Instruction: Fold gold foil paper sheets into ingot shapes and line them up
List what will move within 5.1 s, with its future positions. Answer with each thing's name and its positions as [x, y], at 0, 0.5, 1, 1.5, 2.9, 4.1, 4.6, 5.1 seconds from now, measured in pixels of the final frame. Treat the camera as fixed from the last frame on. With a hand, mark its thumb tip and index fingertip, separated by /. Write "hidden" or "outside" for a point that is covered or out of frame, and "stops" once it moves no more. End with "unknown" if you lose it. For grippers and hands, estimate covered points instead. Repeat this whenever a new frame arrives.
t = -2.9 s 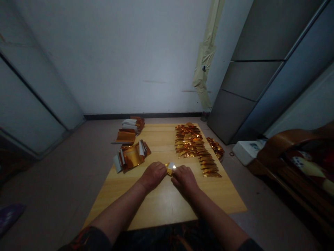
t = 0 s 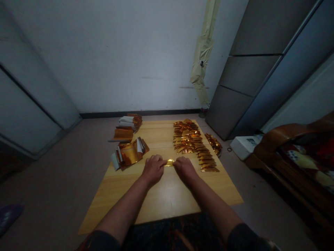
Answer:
left hand: [163, 166]/[169, 162] [165, 164]/[167, 163] [164, 164]/[163, 166] [162, 162]/[166, 160] [164, 172]/[168, 169] [163, 173]/[168, 166] [164, 176]/[170, 168] [165, 176]/[171, 168]

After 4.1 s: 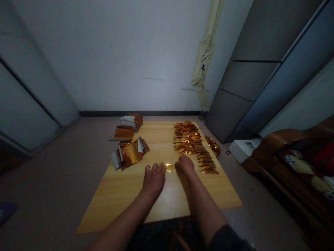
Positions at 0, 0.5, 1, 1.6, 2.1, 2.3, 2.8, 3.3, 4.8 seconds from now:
left hand: [162, 174]/[168, 167] [164, 176]/[170, 169] [164, 177]/[170, 169] [162, 178]/[169, 171] [163, 179]/[167, 172] [164, 179]/[167, 172] [165, 178]/[168, 174] [165, 178]/[167, 175] [166, 176]/[167, 168]
right hand: [178, 165]/[178, 163] [179, 164]/[177, 163] [173, 168]/[172, 167] [170, 167]/[165, 165] [165, 164]/[165, 162] [163, 162]/[164, 161] [164, 167]/[163, 168] [166, 170]/[163, 170] [165, 164]/[168, 162]

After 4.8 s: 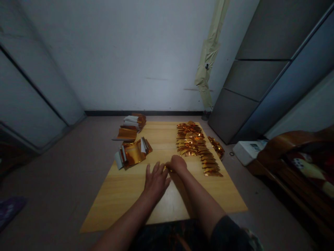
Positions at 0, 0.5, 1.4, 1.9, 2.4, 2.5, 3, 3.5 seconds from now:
left hand: [168, 177]/[170, 168] [168, 177]/[170, 168] [168, 169]/[169, 165] stops
right hand: [168, 164]/[170, 162] [172, 168]/[174, 166] [178, 170]/[178, 167] [177, 170]/[176, 167] [174, 171]/[176, 169] [174, 171]/[176, 170] [174, 170]/[174, 171] [175, 168]/[174, 172]

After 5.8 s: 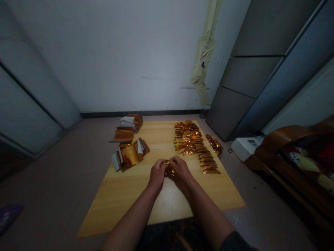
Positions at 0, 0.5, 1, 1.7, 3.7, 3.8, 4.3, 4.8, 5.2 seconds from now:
gold foil paper ingot: [169, 169] [168, 165] [170, 161] [169, 161] hidden hidden hidden hidden hidden
gold foil sheet with white back: [130, 154] [130, 154] [130, 154] [130, 154] [130, 154] [130, 154] [130, 150] [132, 149] [138, 144]
left hand: [167, 163]/[168, 162] [165, 159]/[164, 159] [168, 158]/[167, 160] [170, 161]/[169, 161] [169, 168]/[169, 165] [168, 166]/[168, 165] [142, 153]/[140, 156] [140, 152]/[141, 156] [139, 149]/[139, 152]
right hand: [170, 161]/[170, 165] [172, 165]/[174, 165] [175, 165]/[174, 160] [176, 165]/[175, 167] [186, 140]/[184, 143] [176, 154]/[174, 156] [170, 164]/[166, 164] stops

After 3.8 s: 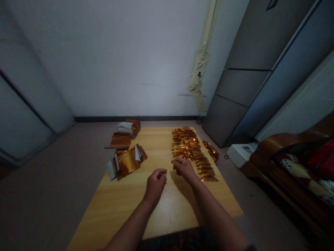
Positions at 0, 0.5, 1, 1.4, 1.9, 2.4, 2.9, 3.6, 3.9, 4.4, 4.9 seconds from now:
gold foil sheet with white back: [127, 161] [127, 157] [129, 156] [136, 150] [160, 169] [162, 175] [160, 175] [159, 172] stops
left hand: [166, 173]/[166, 172] [139, 160]/[137, 163] [137, 158]/[138, 162] [136, 156]/[137, 158] [150, 163]/[148, 163] [151, 169]/[150, 160] [159, 184]/[163, 181] [155, 176]/[152, 162] [153, 174]/[149, 161] [153, 175]/[153, 169] [153, 174]/[152, 168]
right hand: [174, 161]/[172, 163] [167, 172]/[163, 171] [167, 171]/[162, 171] [166, 172]/[162, 171] [174, 165]/[172, 157] [170, 178]/[168, 175] [174, 190]/[169, 178] [166, 167]/[163, 169] [164, 165]/[163, 167] stops

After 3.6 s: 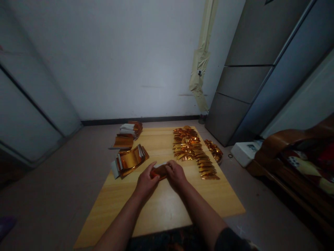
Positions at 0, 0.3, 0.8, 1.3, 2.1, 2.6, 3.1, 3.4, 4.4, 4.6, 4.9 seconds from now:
left hand: [157, 176]/[155, 162] [155, 173]/[152, 161] [155, 175]/[155, 168] [155, 174]/[155, 168] [155, 174]/[155, 172] stops
right hand: [167, 166]/[165, 168] [166, 165]/[165, 166] [165, 165]/[164, 165] [166, 163]/[166, 165] [165, 164]/[165, 164] [163, 174]/[165, 171] [167, 175]/[167, 171] [173, 174]/[170, 171] [168, 176]/[166, 178] [167, 177]/[166, 178] [166, 175]/[164, 175]

